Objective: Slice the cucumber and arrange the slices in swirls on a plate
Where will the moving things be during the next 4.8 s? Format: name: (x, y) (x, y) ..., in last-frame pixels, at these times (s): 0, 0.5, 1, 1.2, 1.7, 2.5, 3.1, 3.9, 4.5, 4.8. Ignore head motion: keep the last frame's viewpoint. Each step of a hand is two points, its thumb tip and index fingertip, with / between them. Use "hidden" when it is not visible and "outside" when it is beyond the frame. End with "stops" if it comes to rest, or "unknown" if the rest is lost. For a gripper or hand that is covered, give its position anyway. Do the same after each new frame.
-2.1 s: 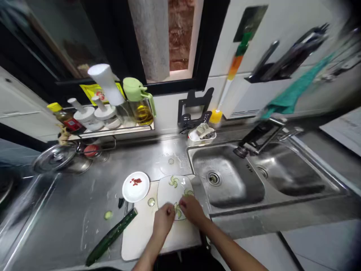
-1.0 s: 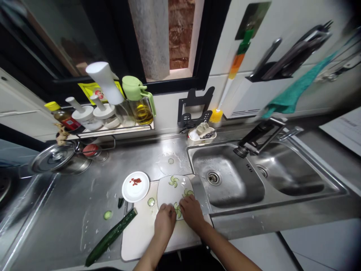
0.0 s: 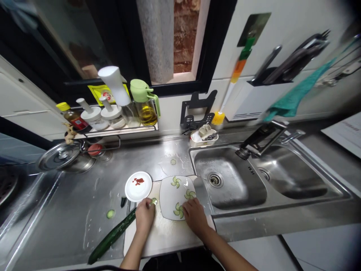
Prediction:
thin cucumber slice: (155, 201) (162, 203) (169, 205) (169, 205) (169, 200) (165, 195) stops
thin cucumber slice: hidden hidden (153, 201) (153, 201) (153, 201) hidden hidden (153, 201) (154, 201) (162, 205)
left hand: (152, 203)/(151, 204) (161, 203)/(157, 204) (168, 199)/(168, 204) (169, 199)/(170, 204) (168, 199)/(167, 199) (160, 197)/(162, 199) (160, 197)/(161, 194) (152, 203)/(150, 200) (155, 201)/(152, 202) (161, 205)/(159, 205)
right hand: (185, 207)/(183, 209) (176, 207)/(174, 206) (173, 203)/(172, 205) (173, 204)/(171, 206) (175, 198)/(174, 202) (170, 192)/(169, 194) (168, 192)/(169, 194) (176, 201)/(174, 204) (175, 206)/(172, 208) (169, 205)/(165, 204)

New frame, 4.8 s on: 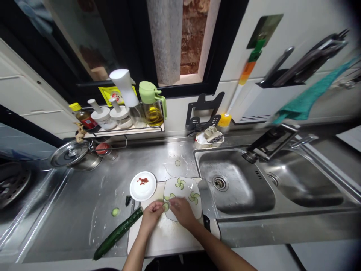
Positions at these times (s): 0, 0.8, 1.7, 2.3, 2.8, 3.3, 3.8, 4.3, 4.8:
thin cucumber slice: (166, 206) (170, 203) (170, 196) (170, 194) (171, 195) (170, 198) stops
left hand: (165, 206)/(163, 206) (170, 201)/(168, 200) (167, 194)/(169, 196) (166, 194)/(168, 188) (167, 193)/(169, 194) (138, 183)/(138, 182) (139, 180)/(139, 180) (139, 180)/(140, 180) (150, 191)/(151, 193)
right hand: (173, 206)/(169, 206) (176, 207)/(174, 207) (175, 200)/(172, 201) (174, 200)/(171, 201) (174, 200)/(171, 201) (178, 204)/(176, 207) stops

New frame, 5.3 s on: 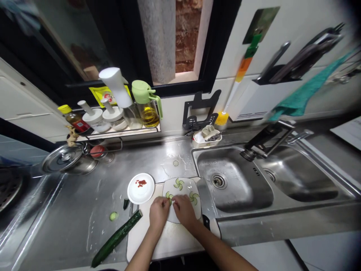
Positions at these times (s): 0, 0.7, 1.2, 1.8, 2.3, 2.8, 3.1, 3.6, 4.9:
left hand: (168, 200)/(169, 205) (166, 199)/(168, 201) (152, 196)/(154, 196) (136, 183)/(135, 184) (161, 184)/(163, 184) (178, 185)/(181, 185) (177, 184)/(180, 184) (177, 185)/(180, 185) (142, 187)/(141, 190)
right hand: (177, 203)/(172, 202) (174, 201)/(168, 199) (177, 201)/(172, 199) (178, 204)/(174, 204) (182, 200)/(179, 200) (186, 193)/(182, 191) (185, 190)/(180, 187) (184, 190)/(180, 186) (182, 199)/(179, 199)

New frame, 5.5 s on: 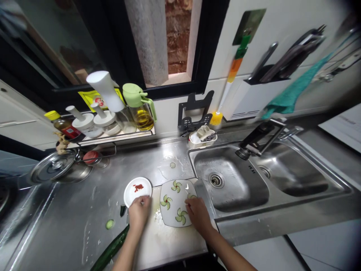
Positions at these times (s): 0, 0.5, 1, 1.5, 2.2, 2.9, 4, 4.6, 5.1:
left hand: (147, 197)/(148, 200) (188, 203)/(189, 207) (190, 201)/(191, 204) (190, 202)/(191, 205) (144, 195)/(144, 196) (138, 192)/(137, 194) (180, 217)/(183, 219) (179, 218)/(183, 218) (167, 213)/(168, 211)
right hand: (189, 204)/(185, 204) (202, 207)/(197, 205) (198, 204)/(193, 201) (197, 203)/(192, 200) (194, 204)/(190, 203) (191, 206)/(187, 205) (188, 218)/(184, 219) (187, 218)/(183, 218) (197, 212)/(193, 207)

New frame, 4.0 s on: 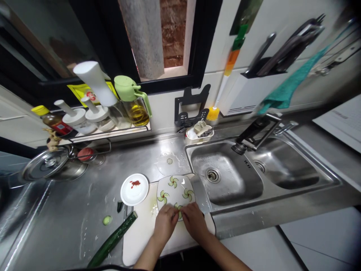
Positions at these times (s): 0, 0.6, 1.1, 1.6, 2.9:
left hand: (176, 211)/(179, 213) (176, 212)/(179, 212) (163, 208)/(165, 205) (162, 208)/(161, 205) (153, 213)/(150, 207)
right hand: (184, 212)/(180, 213) (184, 212)/(179, 212) (193, 206)/(189, 201) (195, 200)/(194, 196) (184, 204)/(186, 192)

